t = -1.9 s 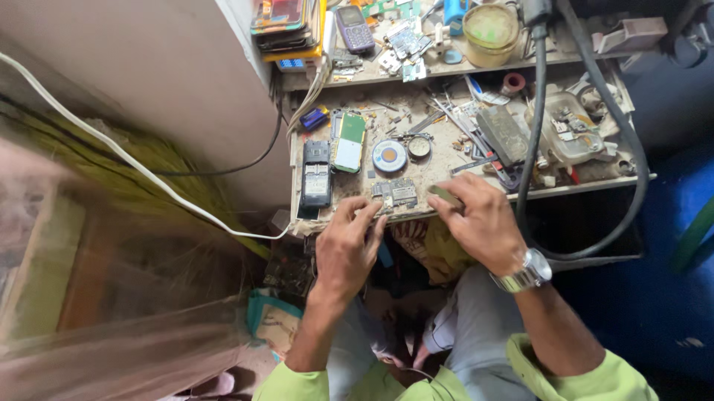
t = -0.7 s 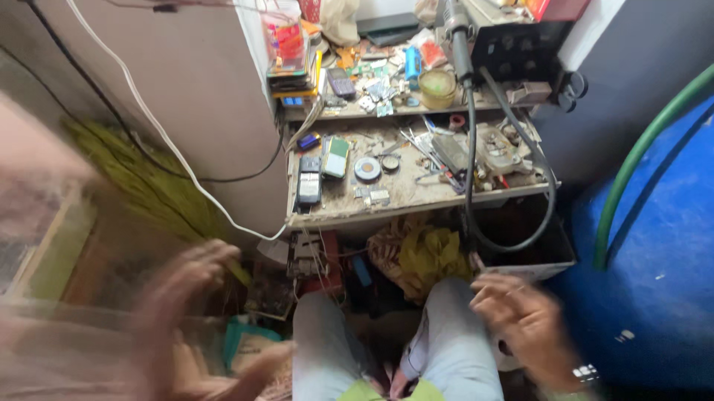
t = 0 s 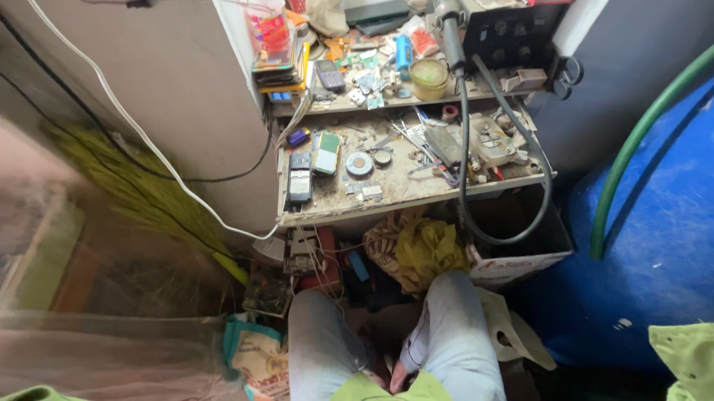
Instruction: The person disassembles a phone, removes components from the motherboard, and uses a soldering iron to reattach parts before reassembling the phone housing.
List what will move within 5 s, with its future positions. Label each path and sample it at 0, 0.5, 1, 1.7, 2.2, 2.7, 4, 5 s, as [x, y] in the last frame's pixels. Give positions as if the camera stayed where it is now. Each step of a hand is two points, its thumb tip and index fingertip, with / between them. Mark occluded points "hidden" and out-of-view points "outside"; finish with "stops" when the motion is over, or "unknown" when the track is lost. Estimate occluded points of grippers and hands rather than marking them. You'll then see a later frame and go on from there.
flat metal tweezers: hidden hidden hidden [465, 370] [460, 346] [433, 323] [430, 207] [413, 136]
blue and white solder wick spool: [358, 164] [358, 164] [358, 164] [358, 164] [358, 164] [358, 164] [358, 164] [399, 146]
left hand: [292, 328]/[256, 281] [320, 329]/[289, 278] [235, 253]/[114, 176] [346, 387]/[323, 352] [336, 319]/[318, 300] [337, 312]/[329, 301] [352, 208]/[344, 203] [350, 196]/[341, 188]
right hand: [530, 125]/[538, 99] [539, 116]/[554, 83] [529, 193]/[548, 160] [445, 382]/[443, 364] [447, 348]/[453, 335] [428, 325]/[432, 320] [428, 216]/[425, 209] [398, 160]/[414, 151]

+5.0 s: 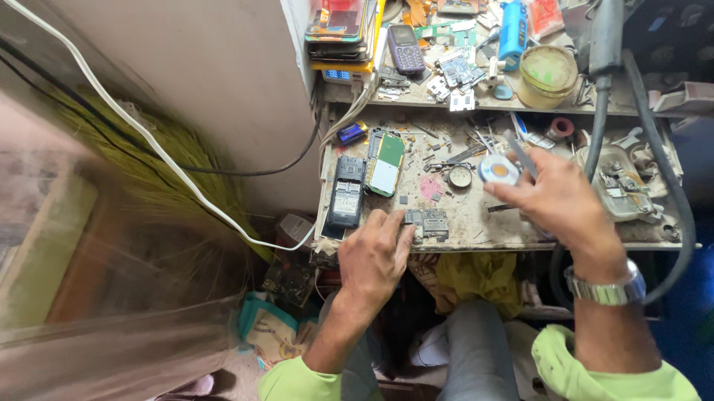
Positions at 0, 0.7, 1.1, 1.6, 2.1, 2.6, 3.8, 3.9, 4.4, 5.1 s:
flat metal tweezers: [521, 156] [444, 191] [459, 183] [480, 198] [477, 201] [484, 204] [474, 198] [468, 201] [413, 207] [495, 185]
blue and white solder wick spool: [499, 170] hidden hidden [497, 188] [497, 188] [497, 188] [497, 188] [497, 188] [497, 188] [498, 193]
left hand: [414, 229]/[403, 214] [408, 220]/[404, 202] [394, 218]/[397, 201] [403, 210]/[393, 217] [391, 216]/[394, 205] [387, 225]/[392, 215] [359, 239]/[357, 242] [359, 238]/[358, 238] [360, 237]/[360, 235] [426, 242]/[421, 224]
right hand: [491, 189]/[513, 174] [440, 199]/[439, 186] [453, 191]/[460, 187] [477, 209]/[488, 208] [477, 212]/[481, 199] [481, 211]/[489, 202] [463, 214]/[479, 207] [454, 216]/[467, 208] [405, 223]/[418, 215] [485, 208]/[503, 174]

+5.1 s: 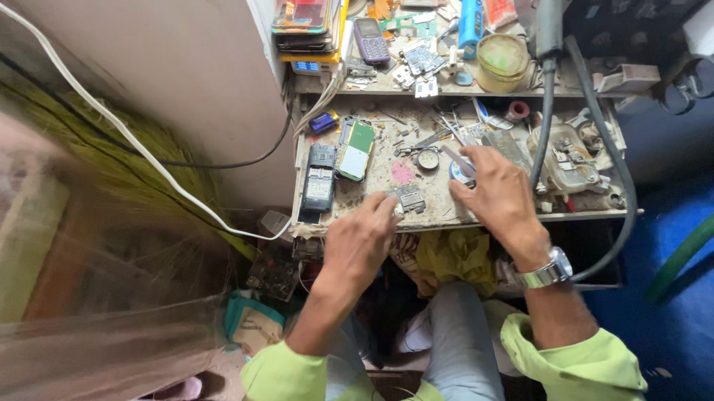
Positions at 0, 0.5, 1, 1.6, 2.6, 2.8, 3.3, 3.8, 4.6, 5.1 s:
flat metal tweezers: [459, 162] [487, 155] [495, 130] [476, 108] [468, 82] [436, 94] [382, 121] [497, 132] [587, 143] [603, 155]
grey rectangular block: [505, 148] [505, 148] [505, 148] [505, 148] [505, 148] [505, 148] [505, 148] [505, 165] [554, 171] [568, 183]
thin silver phone frame: hidden hidden hidden [447, 118] [414, 116] [405, 115] [352, 134] [353, 128] stops
left hand: [396, 219]/[390, 201] [404, 217]/[401, 180] [399, 193]/[399, 177] [396, 196]/[398, 182] [397, 199]/[395, 188] [394, 196]/[392, 185] [378, 218]/[375, 206] [426, 229]/[426, 216] [459, 117]/[450, 114] [435, 120]/[440, 112]
right hand: [451, 185]/[466, 151] [476, 168]/[491, 148] [492, 146]/[500, 137] [463, 138]/[486, 120] [461, 97]/[466, 93] [429, 117]/[430, 112] [368, 137]/[376, 137] [484, 158]/[513, 139] [551, 162]/[552, 146] [567, 176]/[569, 155]

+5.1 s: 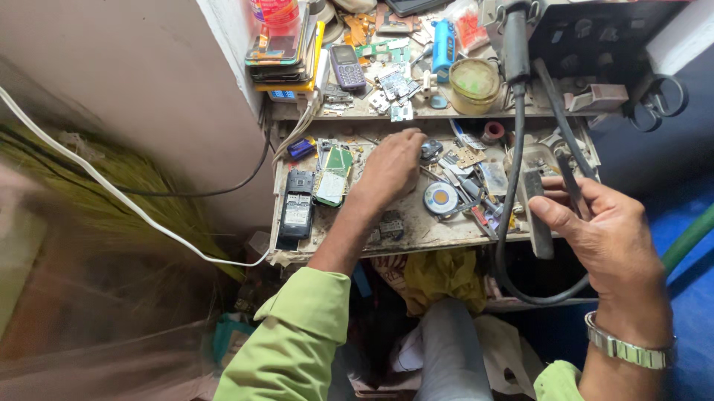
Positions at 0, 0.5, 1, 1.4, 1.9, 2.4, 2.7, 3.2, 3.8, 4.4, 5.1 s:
flat metal tweezers: [570, 184] [561, 189] [499, 162] [467, 155] [458, 151] [446, 162] [435, 164] [422, 116] [372, 86] [495, 88] [475, 349]
grey rectangular block: [537, 214] [528, 219] [486, 190] [465, 174] hidden hidden hidden hidden [478, 180] stops
small black camera lens cover: [431, 149] [434, 147] [437, 145] [426, 145] [425, 159] [408, 180] [399, 182] [387, 133] [376, 112] [367, 95] [367, 95]
left hand: [415, 149]/[420, 141] [432, 145]/[423, 135] [427, 146]/[421, 152] [410, 145]/[412, 147] [418, 171]/[416, 164] [396, 200]/[394, 195] [385, 205]/[386, 192] [357, 228]/[356, 212] [352, 225]/[347, 207] [352, 224]/[347, 206] [381, 167]/[376, 159]
right hand: [538, 205]/[540, 184] [529, 210]/[531, 189] [472, 185]/[497, 163] [452, 175]/[478, 165] [440, 172]/[435, 157] [428, 194]/[420, 167] [419, 194]/[412, 174] [397, 141]/[402, 131] [365, 97]/[373, 91] [475, 102]/[471, 105] [465, 361]/[461, 357]

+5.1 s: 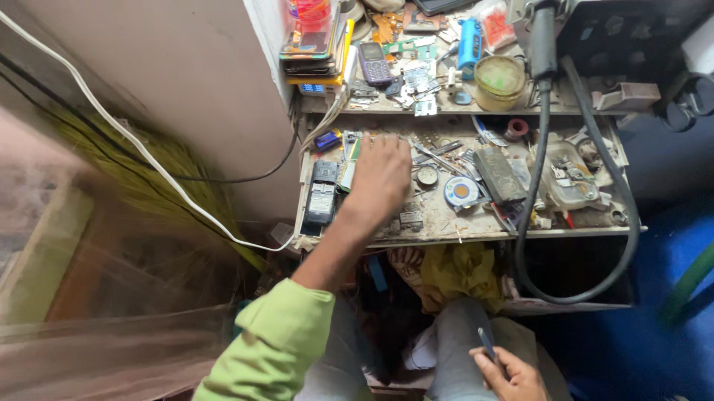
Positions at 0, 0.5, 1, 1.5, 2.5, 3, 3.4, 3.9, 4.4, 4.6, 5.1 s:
flat metal tweezers: [489, 348] [501, 353] [503, 354] [506, 353] [505, 359] [503, 358] [501, 355] [492, 348] [482, 345] [479, 347] [478, 352]
black phone back cover: hidden hidden hidden hidden hidden hidden hidden [406, 132] [297, 177] [314, 190] [317, 194]
blue and white handled tool: hidden hidden hidden hidden hidden [482, 141] [465, 144] [443, 148] stops
left hand: [403, 160]/[399, 153] [388, 141]/[388, 134] [392, 144]/[396, 144] [460, 141]/[471, 133] [492, 138]/[487, 140] [463, 139]/[460, 142] [478, 129]/[471, 137] [394, 104]/[401, 115] [272, 152]/[284, 162] [297, 168]/[303, 176] [321, 194]/[299, 176]
right hand: [479, 358]/[475, 355] [490, 361]/[487, 355] [491, 361]/[487, 354] [495, 361]/[492, 355] [493, 366]/[490, 360] [492, 365]/[490, 360] [491, 363]/[489, 357] [483, 358]/[481, 351] [473, 356]/[471, 349] stops

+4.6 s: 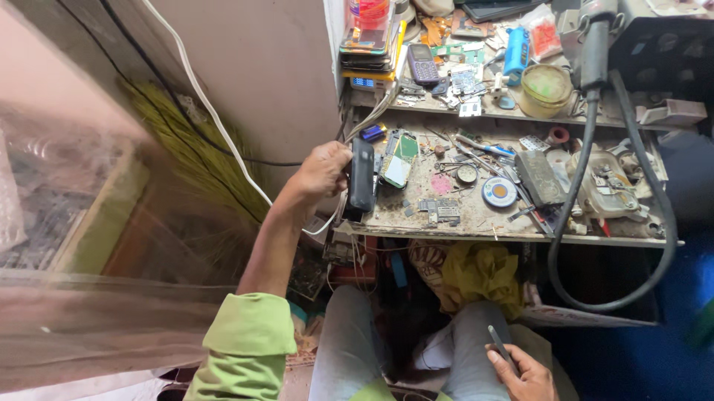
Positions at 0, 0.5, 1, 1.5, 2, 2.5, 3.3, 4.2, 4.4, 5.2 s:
flat metal tweezers: [501, 348] [500, 352] [501, 354] [493, 341] [484, 234] [484, 240] [483, 250] [485, 256] [496, 257] [506, 280]
black keypad phone body: [366, 185] [366, 185] [365, 180] [373, 180] [426, 245] [450, 263] [454, 274] [457, 293] [460, 294] [462, 314]
black phone back cover: [361, 175] [364, 178] [365, 176] [389, 200] [417, 228] [450, 260] [452, 273] [456, 291] [459, 292] [461, 312]
left hand: [348, 152]/[352, 161] [369, 179]/[347, 160] [376, 199]/[346, 171] [345, 190]/[380, 182] [395, 248]/[436, 245] [446, 282]/[433, 239] [458, 303]/[443, 255] [466, 313]/[455, 278] [466, 311]/[459, 281] [473, 327]/[466, 299]
right hand: [492, 354]/[489, 347] [492, 359]/[490, 352] [492, 360]/[491, 355] [485, 350]/[481, 341] [465, 252]/[460, 238] [465, 258]/[456, 247] [471, 272]/[461, 255] [478, 289]/[465, 266] [484, 288]/[473, 269] [487, 307]/[479, 281]

